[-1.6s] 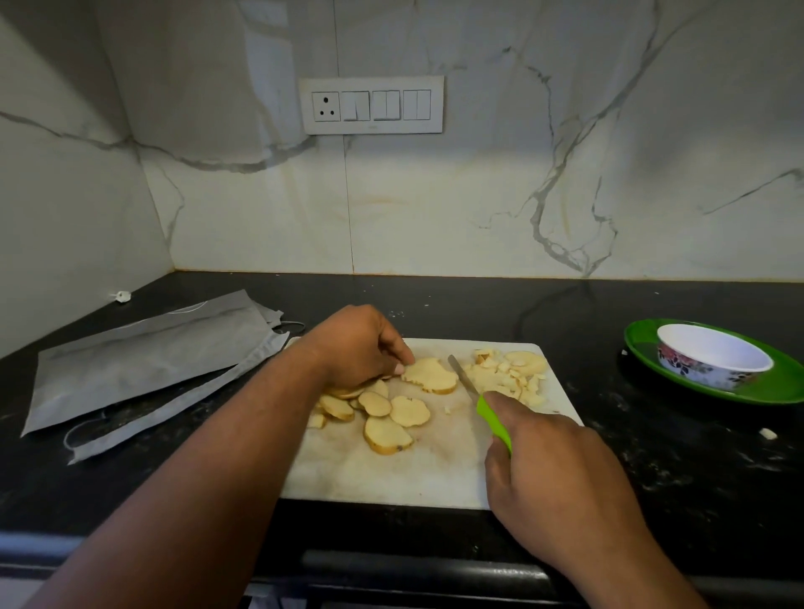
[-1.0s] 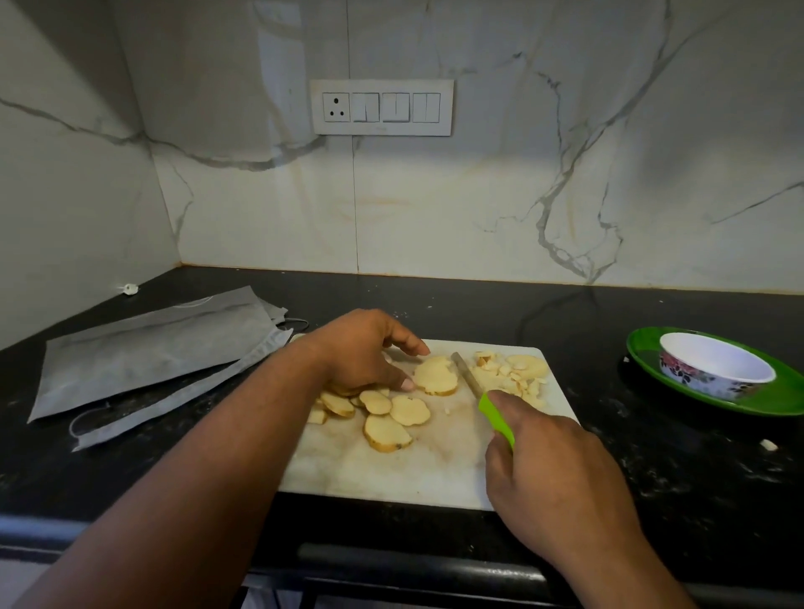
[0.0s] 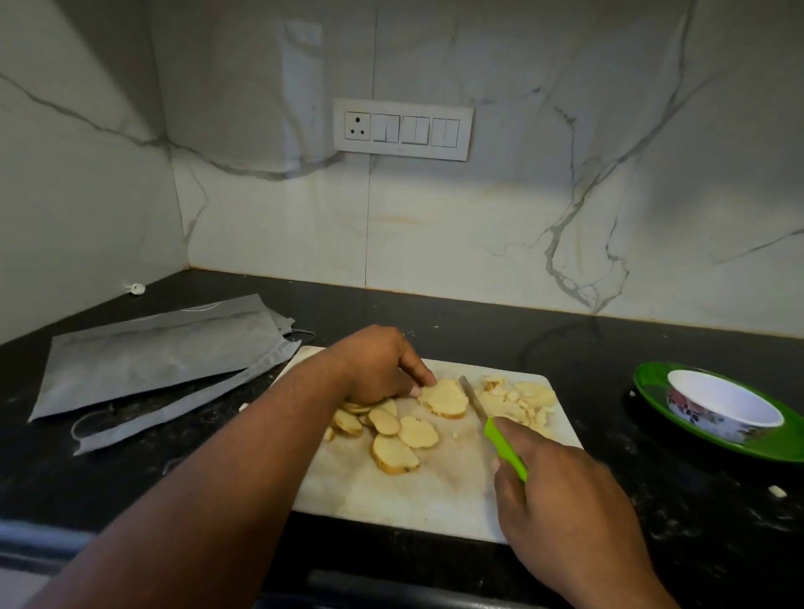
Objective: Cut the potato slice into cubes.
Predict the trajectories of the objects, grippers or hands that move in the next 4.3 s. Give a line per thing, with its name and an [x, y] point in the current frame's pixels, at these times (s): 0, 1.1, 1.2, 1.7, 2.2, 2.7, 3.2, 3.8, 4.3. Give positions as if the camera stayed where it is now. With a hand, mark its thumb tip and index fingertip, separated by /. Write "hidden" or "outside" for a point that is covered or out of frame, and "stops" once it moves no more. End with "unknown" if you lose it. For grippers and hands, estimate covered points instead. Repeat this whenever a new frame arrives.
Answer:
green-handled knife: [489, 426] [491, 412] [486, 405] [467, 414] [490, 481] [461, 410] [487, 420] [494, 486] [458, 410]
left hand: [417, 388]/[434, 381] [449, 410]/[444, 383] [448, 409]/[445, 386] [450, 408]/[446, 398] [452, 408]/[447, 399] [450, 411]/[442, 402] [452, 413]/[439, 402] [447, 410]/[436, 399] [435, 403]/[436, 396]
right hand: [490, 438]/[491, 381] [498, 427]/[496, 369] [486, 420]/[485, 365] [471, 426]/[462, 379] [481, 500]/[475, 416] [462, 422]/[456, 376] [492, 445]/[485, 376] [479, 491]/[465, 428] [454, 421]/[455, 368]

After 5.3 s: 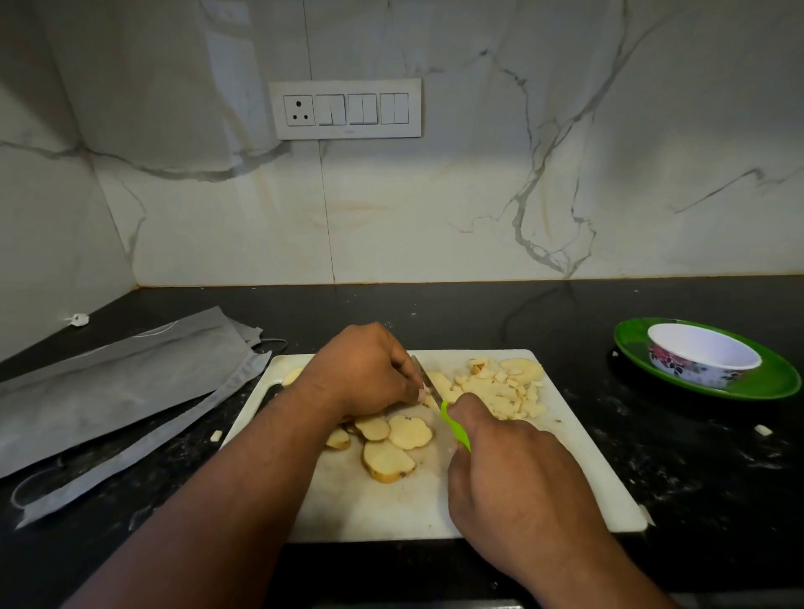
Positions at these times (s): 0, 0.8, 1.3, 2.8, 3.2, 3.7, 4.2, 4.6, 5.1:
green-handled knife: [445, 409] [446, 418] [466, 444] [459, 460] [471, 427] [475, 415] [450, 436] [452, 429] [452, 439]
large potato slice: [438, 388] [438, 393] [445, 403] [448, 405] [448, 405] [448, 405] [448, 405] [458, 400] hidden
left hand: [422, 386]/[425, 386] [423, 391]/[424, 389] [436, 401]/[431, 393] [424, 401]/[423, 377] [416, 377]/[438, 361] [456, 396]/[454, 391] [423, 334]/[421, 340] [431, 345]/[426, 350] [439, 355]/[437, 352]
right hand: [447, 428]/[444, 389] [451, 439]/[433, 394] [487, 468]/[457, 424] [470, 492]/[447, 431] [473, 446]/[466, 391] [477, 441]/[469, 386] [460, 462]/[444, 395] [468, 487]/[450, 442] [461, 483]/[445, 429]

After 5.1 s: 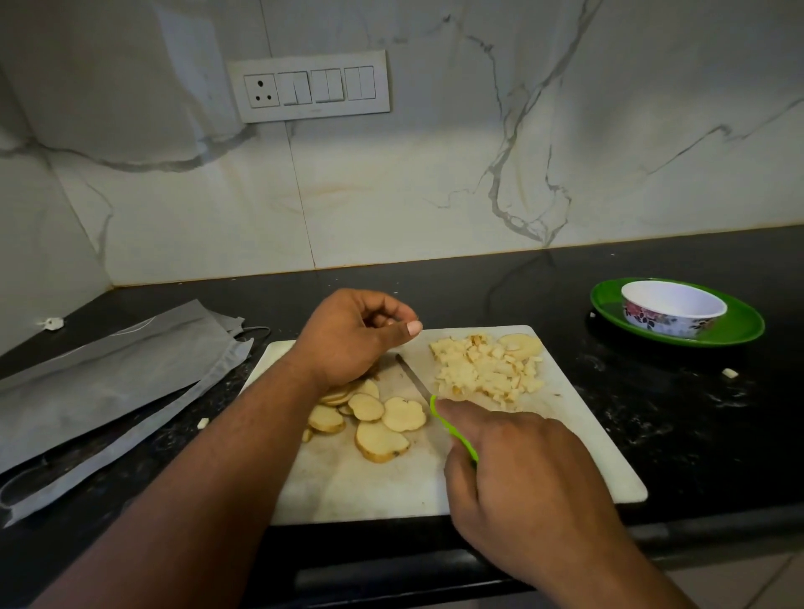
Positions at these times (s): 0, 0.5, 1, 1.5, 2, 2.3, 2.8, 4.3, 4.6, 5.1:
green-handled knife: [433, 403] [434, 404] [445, 389] [460, 374] [445, 395] [453, 395] [449, 399] [463, 363] [453, 385] [445, 363]
round potato slice: hidden hidden hidden hidden hidden hidden [304, 320] [415, 357] stops
left hand: [419, 326]/[416, 323] [409, 325]/[412, 322] [413, 338]/[405, 333] [415, 320]/[402, 283] [307, 289]/[320, 281] [309, 315]/[292, 325] [316, 319]/[297, 310] [416, 367]/[407, 341] stops
right hand: [443, 443]/[426, 395] [448, 448]/[430, 403] [454, 435]/[437, 388] [483, 398]/[458, 363] [458, 452]/[439, 402] [460, 424]/[441, 375] [455, 420]/[438, 370] [469, 389]/[464, 371] [448, 397]/[439, 372] [446, 372]/[440, 349]

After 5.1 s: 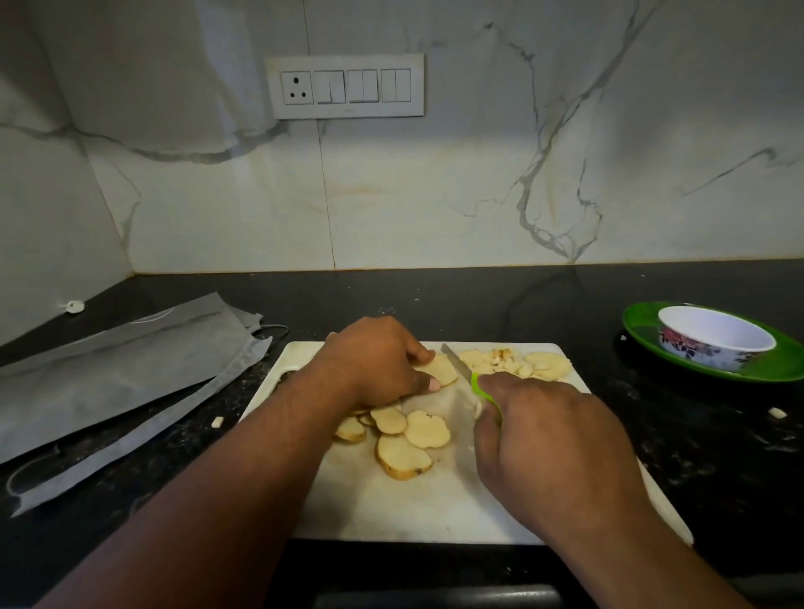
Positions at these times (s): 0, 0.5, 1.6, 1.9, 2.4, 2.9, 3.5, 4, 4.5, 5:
green-handled knife: [475, 380] [497, 397] [479, 418] [480, 386] [487, 427] [452, 380] [448, 377] [469, 379] [484, 433] [455, 412]
left hand: [437, 378]/[429, 351] [438, 378]/[430, 350] [441, 380]/[423, 351] [435, 380]/[422, 352] [426, 376]/[419, 354] [427, 377]/[420, 371] [423, 375]/[422, 369] [425, 375]/[414, 371] stops
right hand: [477, 391]/[470, 365] [511, 454]/[505, 423] [490, 480]/[475, 454] [494, 437]/[488, 408] [505, 487]/[501, 466] [453, 398]/[447, 379] [451, 407]/[447, 390] [486, 424]/[475, 396] [502, 502]/[485, 460] [466, 480]/[458, 454]

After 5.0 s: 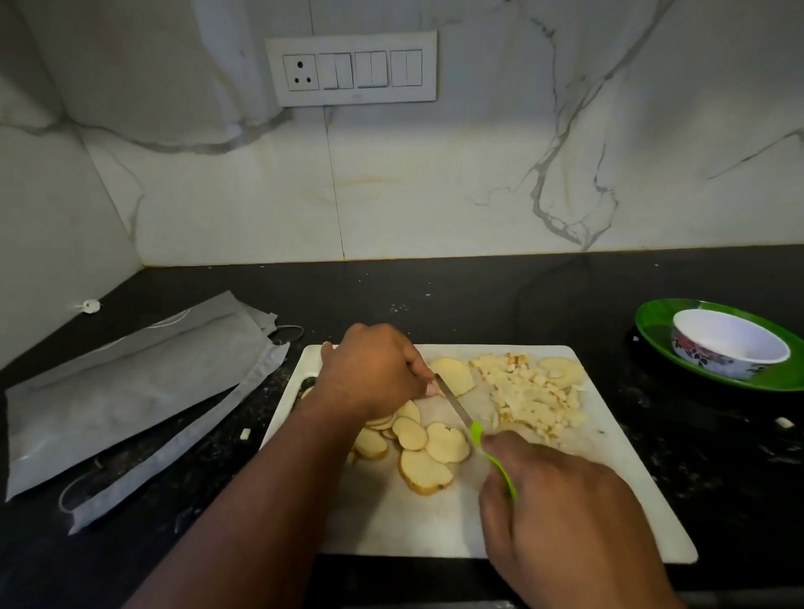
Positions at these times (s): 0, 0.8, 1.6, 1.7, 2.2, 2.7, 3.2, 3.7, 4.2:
green-handled knife: [475, 432] [466, 420] [534, 404] [536, 403] [537, 405] [522, 421] stops
left hand: [435, 384]/[431, 383] [430, 379]/[435, 377] [484, 385]/[441, 352] [484, 382]/[448, 352] [469, 398]/[483, 371] [416, 378]/[424, 374] [428, 371]/[434, 371] [471, 405]/[443, 361] [460, 402]/[450, 359]
right hand: [486, 499]/[478, 472] [470, 463]/[461, 441] [551, 441]/[540, 414] [554, 441]/[543, 416] [554, 438]/[546, 414] [533, 454]/[523, 426] [529, 455]/[519, 429] [531, 455]/[521, 428] [522, 460]/[519, 412]

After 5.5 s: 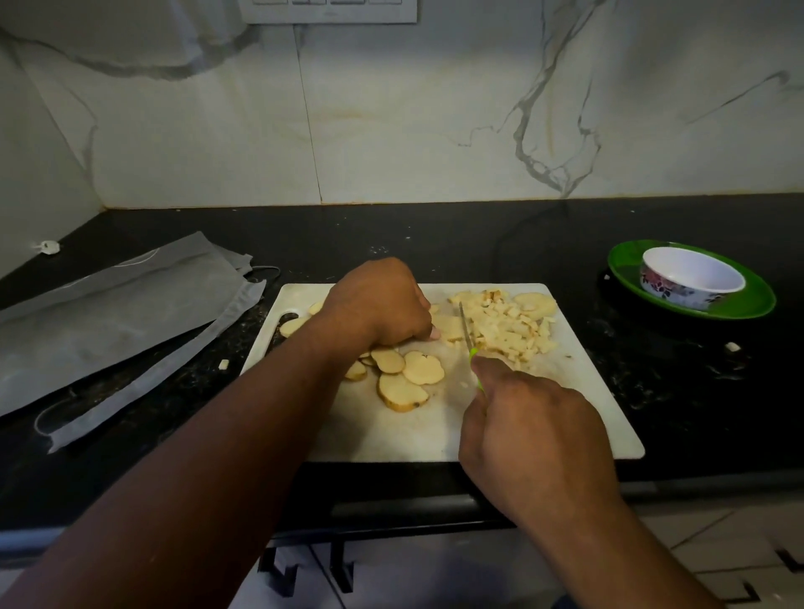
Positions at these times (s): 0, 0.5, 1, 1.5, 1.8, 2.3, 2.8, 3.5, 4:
green-handled knife: [474, 352] [472, 345] [465, 340] [470, 363] [488, 361] [486, 339] [459, 335] [484, 378] [453, 339]
left hand: [434, 324]/[422, 308] [425, 322]/[431, 296] [444, 320]/[445, 302] [444, 317]/[445, 311] [440, 327]/[444, 309] [460, 334]/[448, 304] [436, 321]/[438, 311] [439, 319]/[435, 315] [427, 320]/[434, 309]
right hand: [477, 421]/[476, 387] [470, 401]/[472, 371] [464, 390]/[465, 361] [467, 403]/[463, 369] [490, 409]/[485, 373] [482, 386]/[482, 348] [454, 389]/[457, 364] [479, 405]/[467, 355] [449, 352]/[446, 321]

